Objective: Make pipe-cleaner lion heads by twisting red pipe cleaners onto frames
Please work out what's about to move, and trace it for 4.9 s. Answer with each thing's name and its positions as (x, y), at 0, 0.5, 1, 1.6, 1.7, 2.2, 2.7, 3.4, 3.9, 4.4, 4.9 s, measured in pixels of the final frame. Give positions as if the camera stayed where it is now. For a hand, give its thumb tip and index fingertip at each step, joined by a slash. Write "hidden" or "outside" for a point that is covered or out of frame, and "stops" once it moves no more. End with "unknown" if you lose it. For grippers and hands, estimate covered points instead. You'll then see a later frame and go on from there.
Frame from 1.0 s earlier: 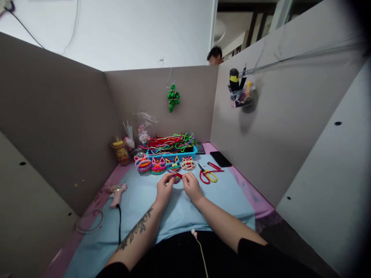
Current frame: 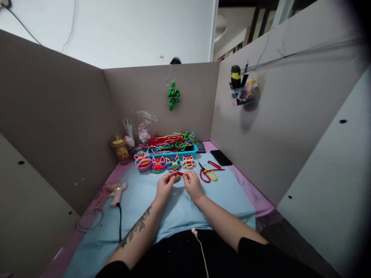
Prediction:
left hand: (176, 177)/(176, 174) (177, 177)/(177, 175) (177, 177)/(178, 176) (176, 175)/(177, 178) (175, 175)/(176, 177) (175, 176)/(176, 176) (176, 176)/(176, 174) (168, 172)/(175, 174) (168, 173)/(176, 175) (174, 175)/(176, 177) (175, 176)/(177, 176)

